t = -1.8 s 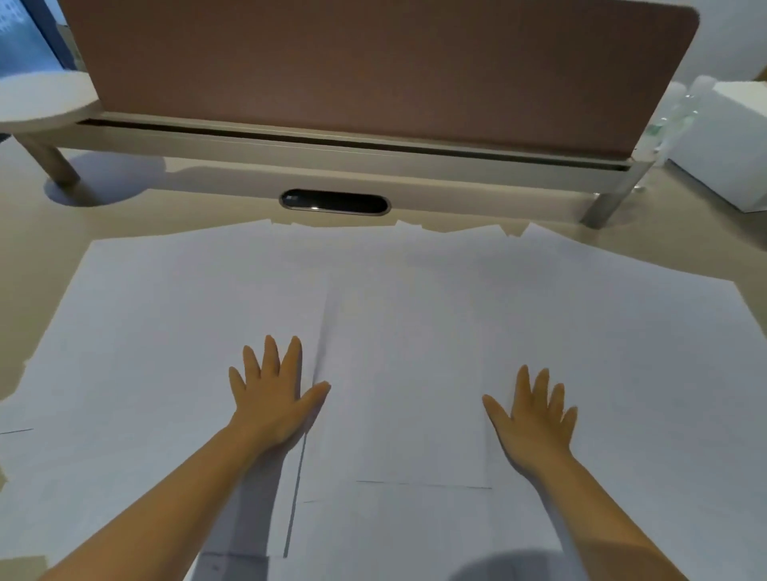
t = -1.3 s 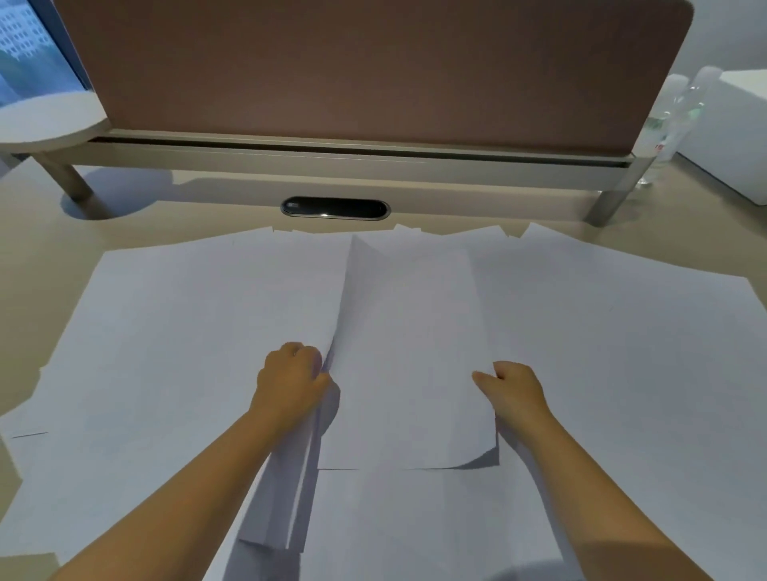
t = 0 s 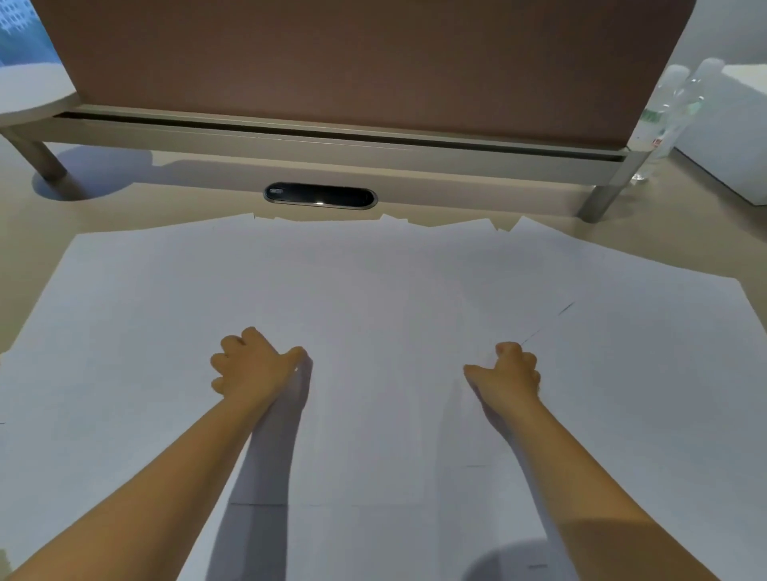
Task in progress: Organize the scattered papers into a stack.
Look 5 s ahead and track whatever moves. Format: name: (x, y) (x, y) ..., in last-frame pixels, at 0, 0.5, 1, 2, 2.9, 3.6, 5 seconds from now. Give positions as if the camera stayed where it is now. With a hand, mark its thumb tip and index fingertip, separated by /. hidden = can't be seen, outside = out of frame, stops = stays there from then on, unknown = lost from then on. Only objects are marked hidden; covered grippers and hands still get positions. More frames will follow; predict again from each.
stack of white paper sheets: (401, 365) (389, 360) (404, 336) (397, 334) (346, 334) (301, 330) (217, 332)
left hand: (299, 350)/(251, 342) (318, 359)/(295, 364) (327, 306)/(319, 292) (334, 323)/(316, 322) (262, 324)/(216, 317) (197, 351)/(184, 357) (153, 350)/(155, 342)
right hand: (465, 366)/(499, 343) (454, 353)/(451, 353) (477, 343)/(518, 338) (444, 333)/(482, 312) (394, 322)/(431, 300) (389, 329)/(387, 329) (275, 327)/(314, 305)

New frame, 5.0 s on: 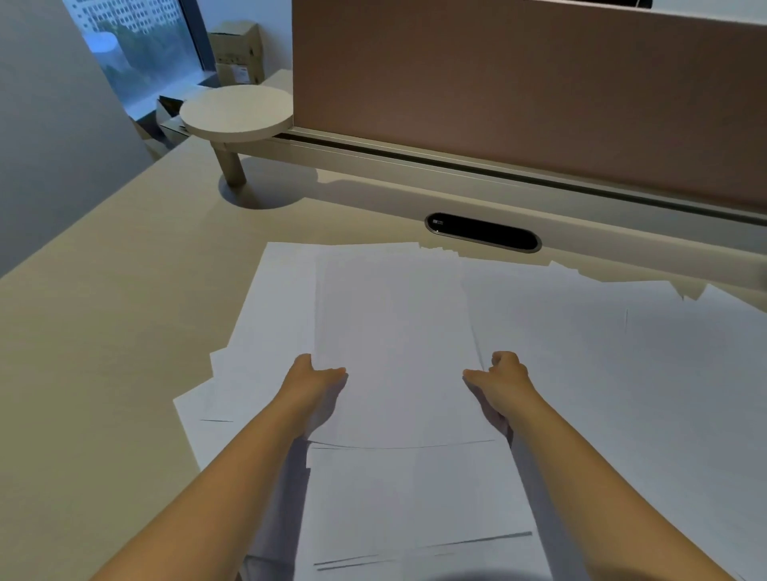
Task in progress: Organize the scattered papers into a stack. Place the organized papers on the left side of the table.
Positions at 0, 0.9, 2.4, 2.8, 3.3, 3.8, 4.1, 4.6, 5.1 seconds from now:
stack of white paper sheets: (401, 365) (372, 208) (365, 261) (366, 262) (385, 258) (299, 308) (241, 323) (204, 319) (184, 311)
left hand: (347, 375)/(348, 367) (275, 240)/(276, 224) (202, 108)/(237, 131) (267, 194)/(263, 172) (312, 316)/(308, 282) (185, 324)/(199, 304) (143, 315)/(151, 295) (112, 311)/(118, 290) (245, 323)/(243, 304)
right hand: (463, 372)/(491, 352) (440, 245)/(443, 224) (422, 239)/(434, 205) (424, 267)/(431, 243) (444, 300)/(442, 280) (382, 307)/(374, 307) (319, 319)/(315, 309) (271, 318)/(260, 312) (384, 328)/(389, 318)

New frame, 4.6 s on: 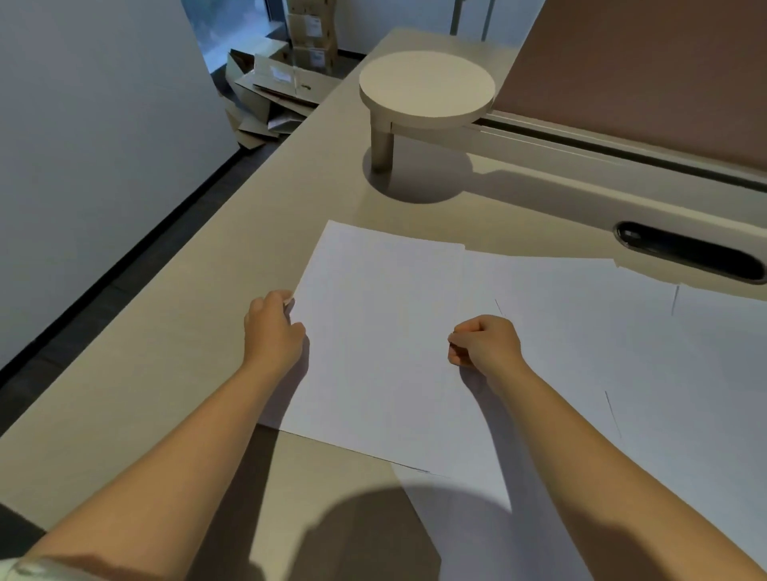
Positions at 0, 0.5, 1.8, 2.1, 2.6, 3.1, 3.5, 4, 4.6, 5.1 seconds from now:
stack of white paper sheets: (374, 335) (356, 327) stops
stack of white paper sheets: hidden hidden (717, 512) (742, 528) (761, 543) (735, 534) (685, 490) (663, 472) (637, 420) (738, 488)
left hand: (289, 323)/(287, 297) (465, 364)/(449, 334) (641, 470)/(568, 428) (648, 472)/(569, 423) (655, 509)/(667, 532) (655, 501)/(662, 526) (594, 465)/(555, 451) (571, 444)/(534, 435) (581, 409)/(522, 390) (663, 466)/(662, 426)
right hand: (457, 344)/(459, 342) (633, 385)/(623, 367) outside outside outside outside outside outside (741, 430)/(740, 435) outside

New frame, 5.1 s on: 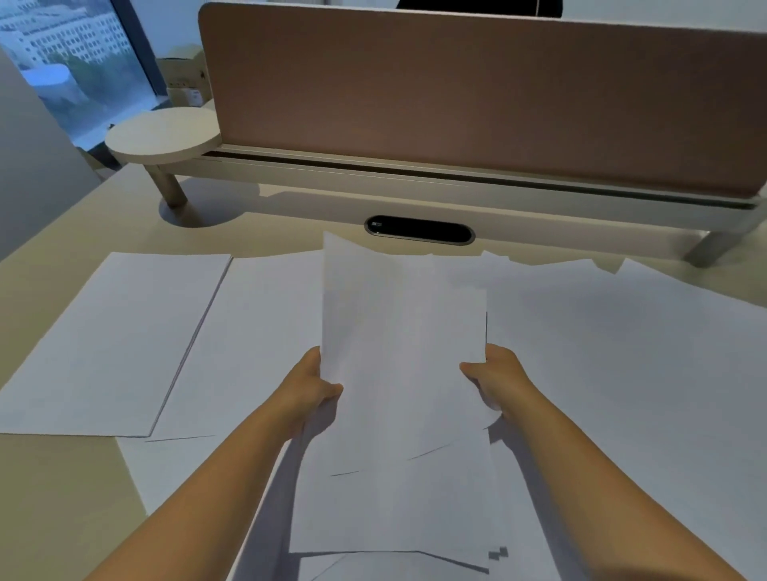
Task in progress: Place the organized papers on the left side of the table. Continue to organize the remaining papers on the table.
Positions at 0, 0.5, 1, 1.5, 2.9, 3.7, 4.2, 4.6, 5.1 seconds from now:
stack of white paper sheets: (403, 389) (544, 401) (643, 426) (654, 432) (644, 439) (630, 448) (634, 426) (623, 422) (626, 432)
left hand: (339, 384)/(343, 355) (461, 366)/(450, 358) (549, 383)/(515, 359) (600, 390)/(549, 347) (550, 396)/(530, 390) (522, 394)/(505, 403) (553, 392)/(528, 341) (534, 398)/(481, 379) (557, 419)/(543, 419)
right hand: (466, 368)/(463, 364) (651, 416)/(657, 399) (765, 462)/outside (730, 423)/(745, 406) (762, 477)/outside outside/(762, 458) (743, 432)/(745, 413) (698, 423)/(698, 417) (690, 429)/(687, 430)

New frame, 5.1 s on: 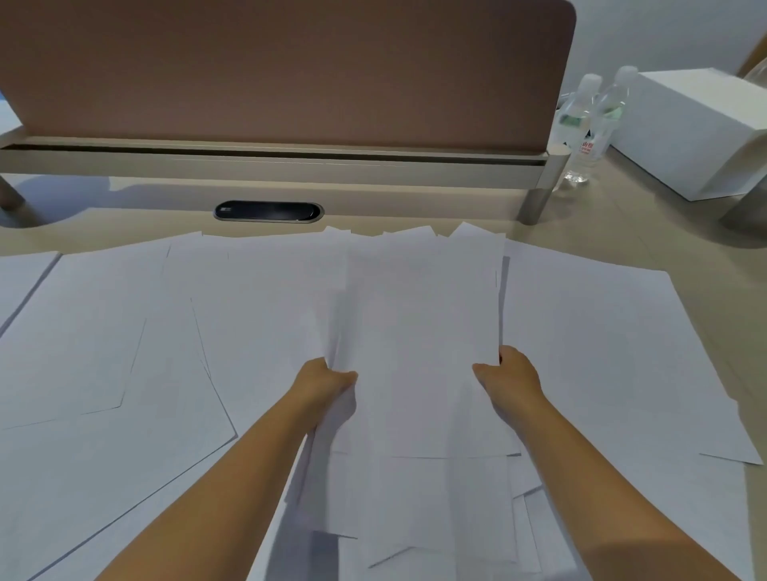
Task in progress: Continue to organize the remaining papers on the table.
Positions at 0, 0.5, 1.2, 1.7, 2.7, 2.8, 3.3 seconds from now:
stack of white paper sheets: (419, 377) (388, 294) (313, 214) (301, 240) (315, 280) (315, 280) (329, 273)
left hand: (354, 373)/(347, 376) (308, 316)/(307, 309) (226, 258)/(215, 222) (206, 226)/(188, 187) (231, 249)/(221, 225) (245, 268)/(234, 242) (279, 303)/(263, 268)
right hand: (477, 368)/(476, 369) (450, 312)/(451, 296) (386, 241)/(398, 211) (365, 225)/(374, 189) (372, 247)/(385, 223) (367, 259)/(382, 232) (378, 295)/(383, 263)

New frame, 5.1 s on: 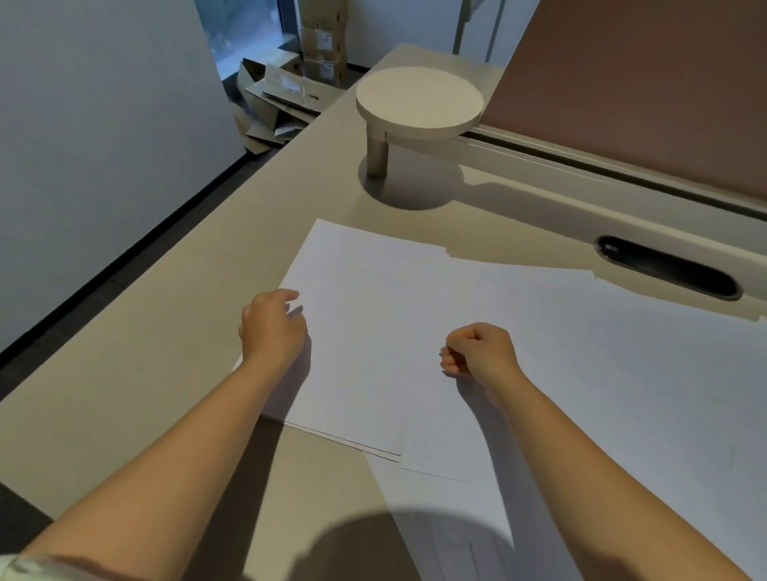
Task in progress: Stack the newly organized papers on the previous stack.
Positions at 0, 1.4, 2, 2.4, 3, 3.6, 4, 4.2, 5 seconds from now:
stack of white paper sheets: (360, 335) (342, 319) (342, 319) (342, 319) (342, 319) (338, 316) (350, 326) stops
loose bunch of white paper sheets: hidden (567, 467) (591, 473) (574, 452) (532, 422) (532, 429) (553, 439) (550, 438) (588, 427)
left hand: (291, 313)/(293, 294) (454, 459)/(421, 428) (532, 469)/(468, 408) (502, 456)/(474, 414) (448, 408)/(417, 374) (430, 414)/(408, 381) (499, 401)/(454, 355) (476, 399)/(426, 350) (490, 397)/(463, 384)
right hand: (453, 347)/(450, 346) (679, 477)/(690, 485) (685, 474)/(710, 484) (655, 455)/(672, 424) (590, 411)/(622, 381) (611, 415)/(658, 391) (618, 445)/(642, 390) (631, 439)/(649, 399) (671, 429)/(699, 443)

